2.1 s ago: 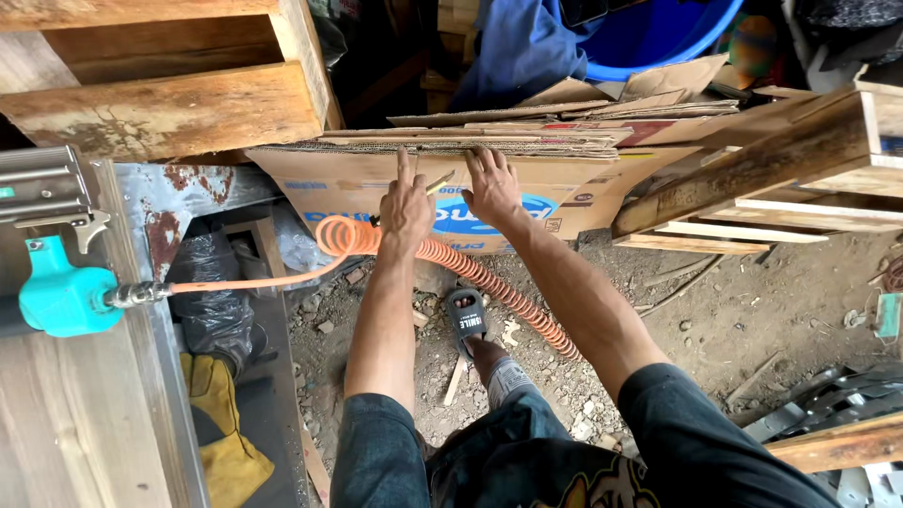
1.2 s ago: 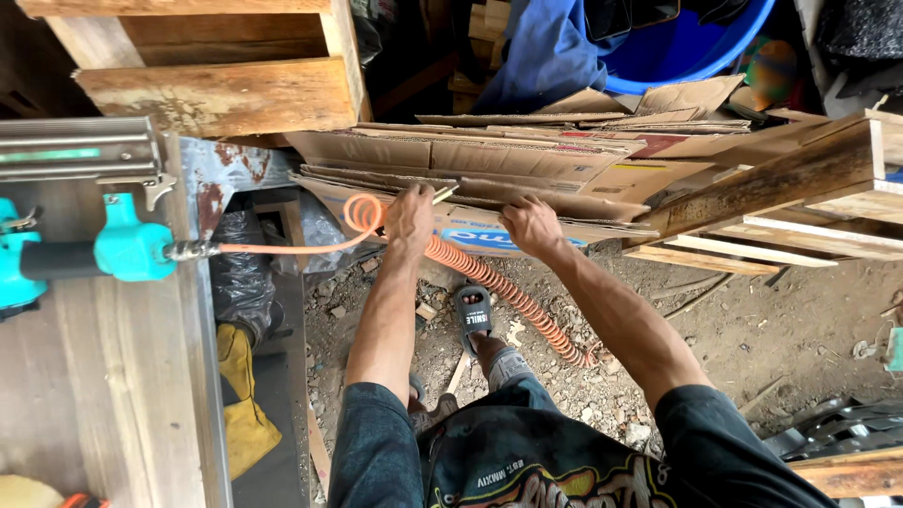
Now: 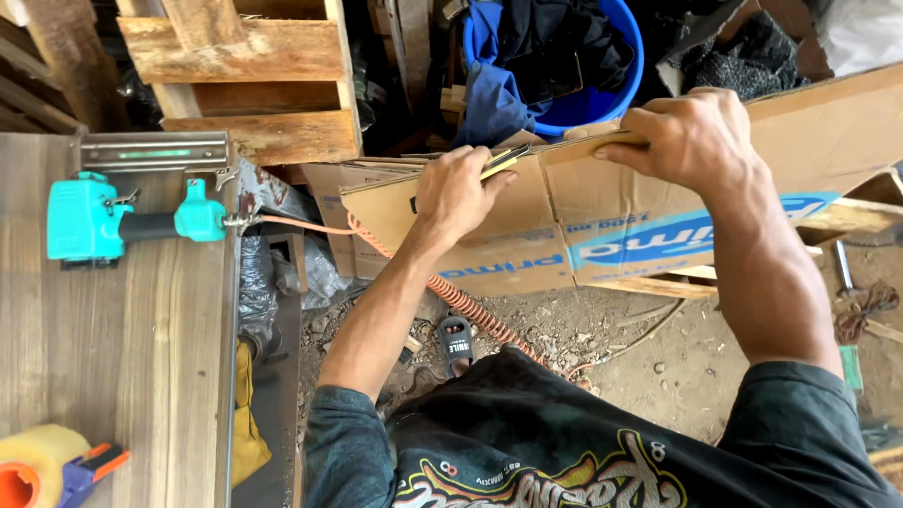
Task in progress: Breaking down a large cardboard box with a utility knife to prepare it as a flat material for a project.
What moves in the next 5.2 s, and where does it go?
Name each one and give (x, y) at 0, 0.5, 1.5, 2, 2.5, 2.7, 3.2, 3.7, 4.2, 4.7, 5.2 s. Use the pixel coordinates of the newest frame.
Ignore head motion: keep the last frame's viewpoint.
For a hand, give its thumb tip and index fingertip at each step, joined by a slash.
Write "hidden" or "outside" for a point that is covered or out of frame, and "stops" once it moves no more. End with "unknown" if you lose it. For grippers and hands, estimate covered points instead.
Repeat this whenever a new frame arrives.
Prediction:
flattened Prima cardboard box: (578, 223) (464, 306) outside outside outside outside outside outside outside outside outside
yellow utility knife: (494, 165) (377, 273) outside outside outside outside outside outside outside outside outside
left hand: (516, 175)/(484, 171) (399, 278)/(368, 280) outside outside outside outside outside outside outside outside outside
right hand: (596, 148)/(640, 129) (460, 227)/(498, 197) outside outside unknown

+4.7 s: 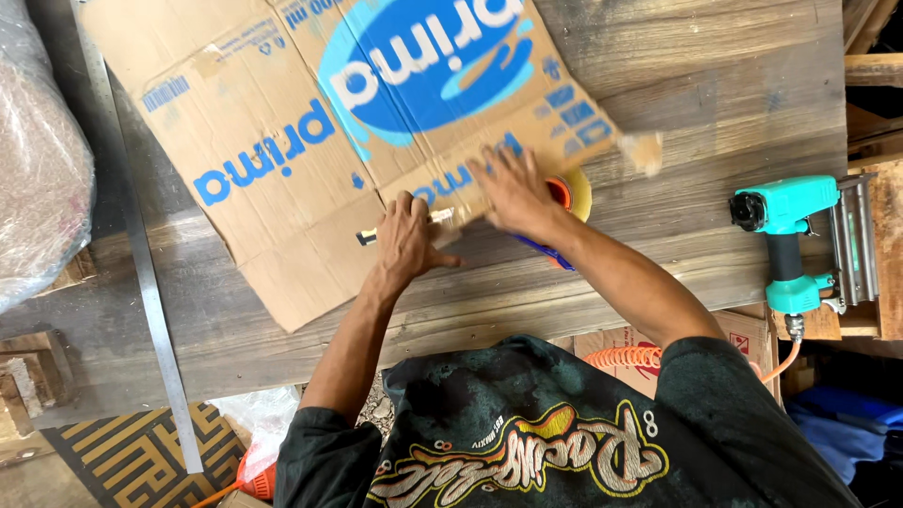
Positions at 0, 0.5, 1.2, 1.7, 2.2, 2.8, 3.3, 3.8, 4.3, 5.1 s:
flattened Prima cardboard box: (346, 92) (322, 84) (317, 90) (317, 90) (317, 90) (317, 90) (317, 90) (315, 90) (349, 91) (342, 86)
yellow utility knife: (430, 219) (442, 192) (422, 210) (234, 337) (88, 427) (135, 396) (141, 382) (290, 256) (289, 253) (280, 260)
orange and blue tape dispenser with tape roll: (562, 205) (549, 201) (465, 179) (201, 281) (9, 401) (74, 356) stops
left hand: (460, 265)/(422, 221) (458, 205)/(437, 197) (432, 197)/(442, 209) (269, 320)/(256, 318) (104, 402)/(101, 408) (149, 396)/(142, 396) (141, 369)/(148, 387) (293, 255)/(293, 258) (288, 240)/(298, 257) (279, 247)/(288, 264)
right hand: (492, 222)/(467, 166) (497, 220)/(517, 175) (459, 182)/(469, 144) (234, 227)/(226, 230) (35, 335)/(39, 352) (113, 332)/(139, 296) (189, 280)/(187, 248) (406, 198)/(423, 170) (407, 208)/(423, 181) (365, 247)/(373, 228)

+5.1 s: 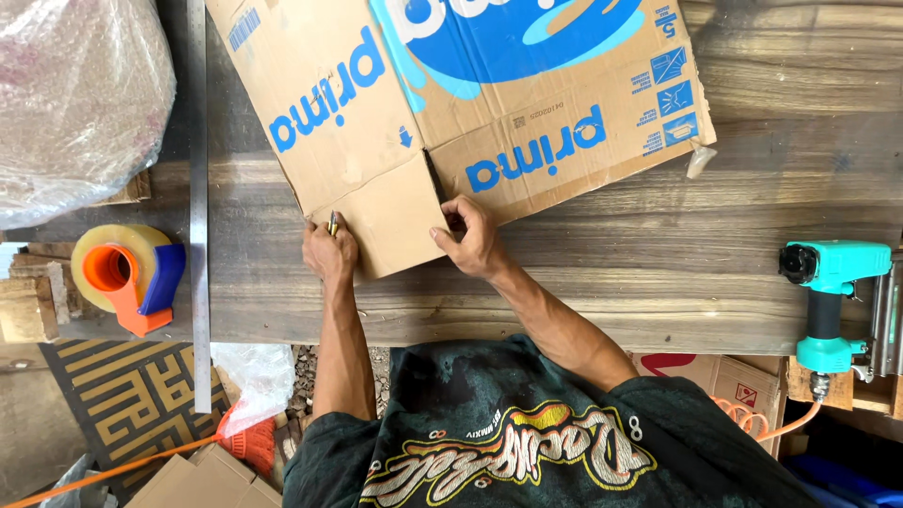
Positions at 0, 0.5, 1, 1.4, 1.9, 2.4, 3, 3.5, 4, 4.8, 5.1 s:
flattened Prima cardboard box: (444, 71) (443, 67) (418, 64) (440, 68) (396, 78) (469, 82) (510, 74) (478, 61) (478, 69) (446, 82) (445, 83)
yellow utility knife: (333, 226) (318, 230) (307, 225) (283, 235) (325, 270) (299, 254) (316, 243) (327, 271) (316, 267) (301, 273) (295, 267)
left hand: (336, 213)/(339, 231) (321, 216)/(325, 235) (320, 216)/(323, 232) (301, 214)/(302, 244) (366, 284)/(339, 234) (302, 226)/(305, 227) (371, 207)/(379, 199) (374, 211)/(351, 199) (373, 214)/(356, 213) (364, 236)/(355, 216) (356, 228)/(352, 225)
right hand: (434, 228)/(444, 212) (433, 222)/(446, 207) (364, 259)/(376, 233) (386, 259)/(394, 232) (363, 217)/(363, 199) (443, 181)/(462, 140) (545, 188)/(559, 169) (469, 201)/(479, 195) (458, 211)/(462, 203) (467, 229)/(471, 218) (411, 247)/(424, 235)

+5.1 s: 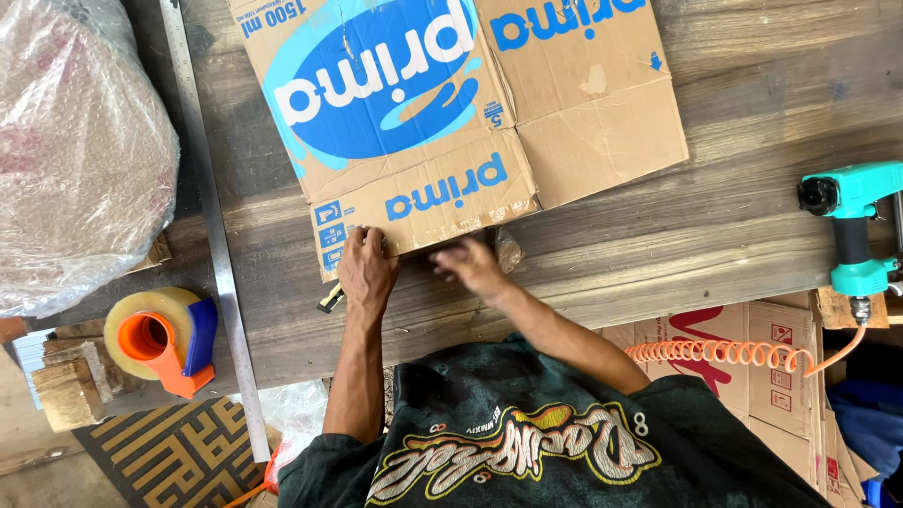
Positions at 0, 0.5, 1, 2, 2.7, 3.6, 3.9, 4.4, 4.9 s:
flattened Prima cardboard box: (451, 85) (454, 86) (463, 73) (441, 80) (465, 65) (467, 78) (456, 73) (451, 77) (492, 71)
yellow utility knife: (333, 296) (363, 304) (392, 234) (407, 269) (309, 247) hidden hidden (328, 234) (464, 268)
left hand: (385, 246)/(380, 243) (424, 260)/(409, 255) (403, 230)/(395, 225) (467, 228)/(465, 229) (331, 178)/(324, 177) (476, 276)/(476, 276) (395, 213)/(395, 208) (362, 176)/(358, 179) (463, 207)/(470, 216)
right hand: (443, 253)/(450, 240) (451, 264)/(448, 258) (528, 204)/(567, 175) (536, 236)/(508, 192) (451, 225)/(450, 180) (428, 247)/(446, 180) (439, 250)/(447, 183) (446, 250)/(451, 182) (458, 200)/(472, 174)

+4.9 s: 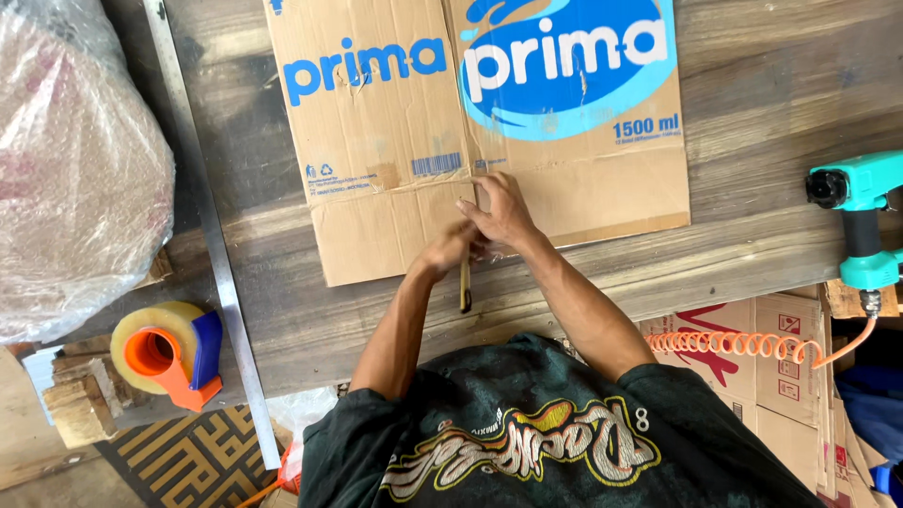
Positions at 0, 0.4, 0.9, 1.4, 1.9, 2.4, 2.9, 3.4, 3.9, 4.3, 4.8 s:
flattened Prima cardboard box: (487, 85) (478, 94) (478, 90) (456, 132) (458, 142) (465, 180) (494, 216) (489, 214) (490, 205) (479, 201) (483, 202)
yellow utility knife: (466, 279) (441, 211) (495, 186) (492, 176) (497, 217) (498, 219) (527, 265) (527, 239) (505, 210) (479, 185) (477, 183)
left hand: (462, 219)/(470, 227) (401, 173)/(433, 175) (469, 228)/(430, 183) (479, 263)/(441, 216) (471, 246)/(434, 187) (481, 307)/(451, 239) (498, 317)/(474, 257) (492, 253)/(463, 210) (481, 246)/(453, 168) (473, 225)/(450, 171) (464, 185)/(450, 159)
right hand: (457, 212)/(470, 185) (456, 230)/(455, 208) (492, 212)/(487, 200) (494, 199)/(492, 216) (501, 241)/(498, 257) (489, 243)/(504, 241) (518, 288)/(534, 282) (527, 259)/(531, 263) (506, 229)/(510, 233) (481, 203)/(486, 206) (476, 203)/(483, 203)

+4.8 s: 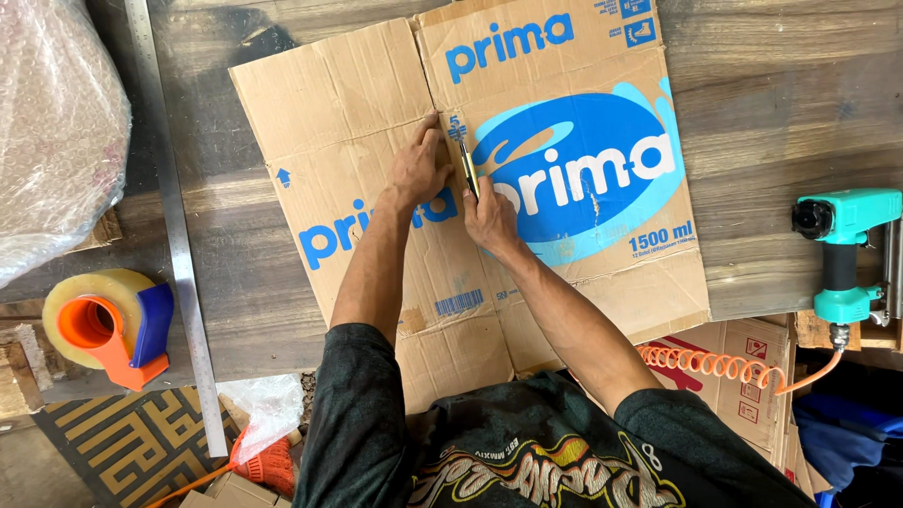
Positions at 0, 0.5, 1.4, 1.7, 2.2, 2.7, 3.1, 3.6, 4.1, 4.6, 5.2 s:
flattened Prima cardboard box: (473, 190) (474, 187) (469, 178) (471, 174) (468, 172) (463, 161) stops
yellow utility knife: (468, 169) (461, 156) (454, 144) (458, 149) (454, 145) (443, 127) (442, 119) (441, 111) (446, 116) (445, 115) (454, 165)
left hand: (455, 169)/(443, 141) (456, 168)/(434, 112) (429, 142)/(438, 97) (435, 119)/(445, 86) (421, 114)/(419, 80) (415, 81)/(418, 74) (423, 84)/(418, 80) (427, 78)/(421, 80) (429, 75)/(424, 80) (430, 74)/(424, 80) (429, 107)/(421, 83)
right hand: (466, 190)/(473, 191) (459, 178)/(465, 175) (453, 167)/(463, 168) (455, 167)/(465, 169) (453, 164)/(462, 168) (445, 154)/(455, 156) (443, 146)/(455, 146) (452, 151)/(457, 144) (460, 155)/(464, 151) (461, 161)/(462, 149) (468, 203)/(468, 196)

